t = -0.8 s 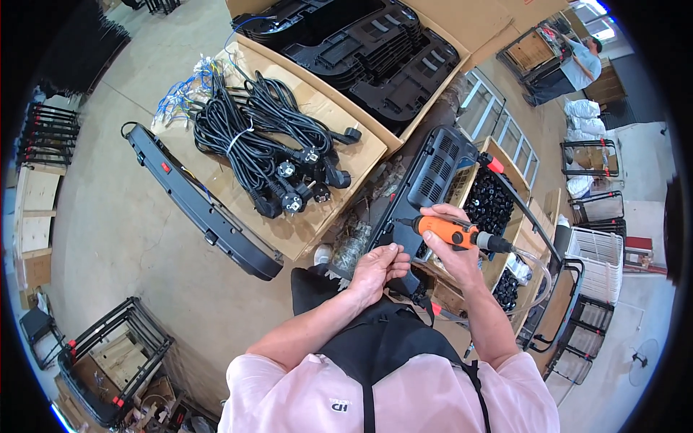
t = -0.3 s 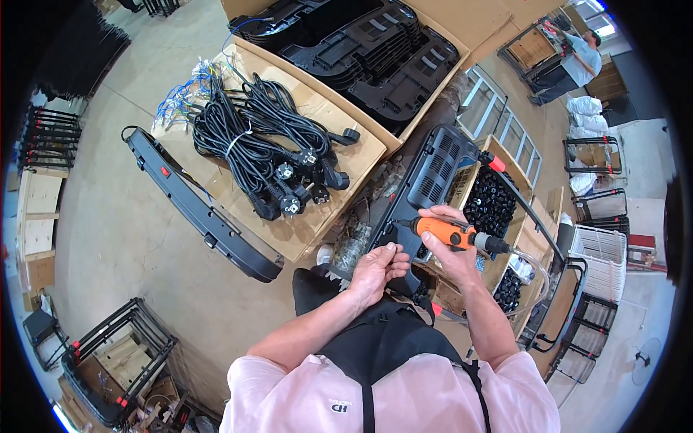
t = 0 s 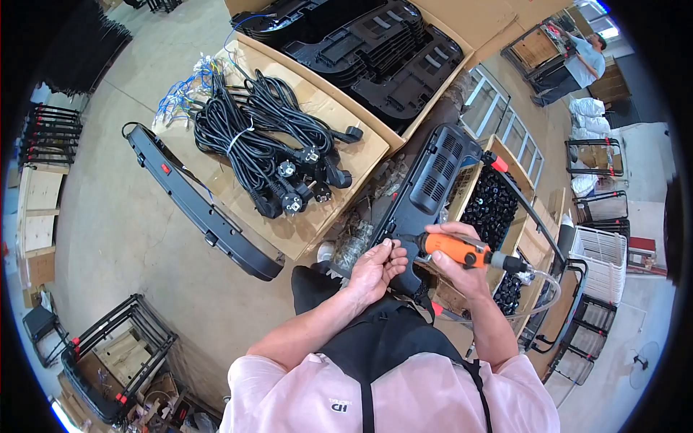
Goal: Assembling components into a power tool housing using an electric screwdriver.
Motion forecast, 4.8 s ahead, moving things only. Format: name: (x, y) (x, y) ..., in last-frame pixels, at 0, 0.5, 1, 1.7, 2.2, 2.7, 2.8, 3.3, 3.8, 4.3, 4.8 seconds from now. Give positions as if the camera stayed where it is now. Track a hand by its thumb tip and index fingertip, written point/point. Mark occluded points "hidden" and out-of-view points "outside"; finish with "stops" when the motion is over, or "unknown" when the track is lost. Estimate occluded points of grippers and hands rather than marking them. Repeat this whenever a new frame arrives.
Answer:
orange powered screwdriver: (459, 250) (458, 261) (450, 262) (426, 254) (458, 237) (451, 236) (452, 235) (448, 236) (434, 233) (499, 268) (478, 371)
left hand: (387, 242)/(398, 245) (385, 243)/(396, 245) (386, 242)/(399, 242) (393, 248)/(401, 248) (398, 241)/(408, 240) (401, 236)/(409, 233) (400, 236)/(409, 233) (399, 236)/(410, 233) (399, 237)/(410, 235) (402, 239)/(414, 238) (475, 261)/(475, 254)
right hand: (435, 255)/(443, 227) (436, 269)/(444, 241) (427, 269)/(435, 241) (403, 256)/(408, 236) (432, 241)/(444, 213) (428, 235)/(439, 210) (429, 235)/(441, 212) (429, 236)/(438, 212) (414, 239)/(414, 214) (482, 269)/(498, 246) (471, 368)/(479, 358)

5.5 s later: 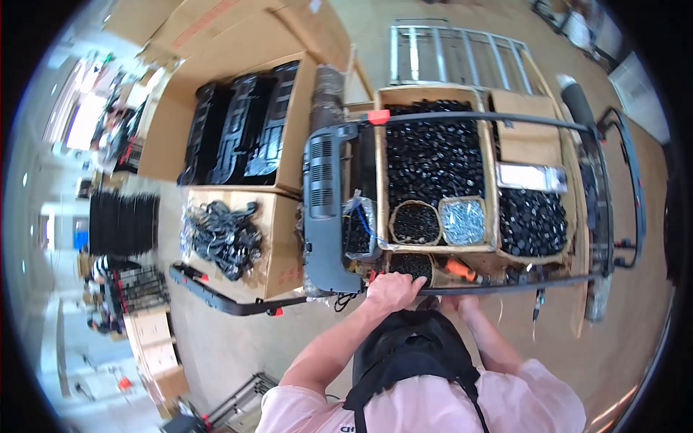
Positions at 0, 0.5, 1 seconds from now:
black vented housing with tubular frame: (325, 211) (344, 207) (327, 214)
left hand: (426, 281)/(407, 290) (427, 296)/(421, 295) (391, 290)/(408, 292)
right hand: (458, 288)/(451, 289) (451, 105)/(455, 95) (418, 92)/(437, 91)

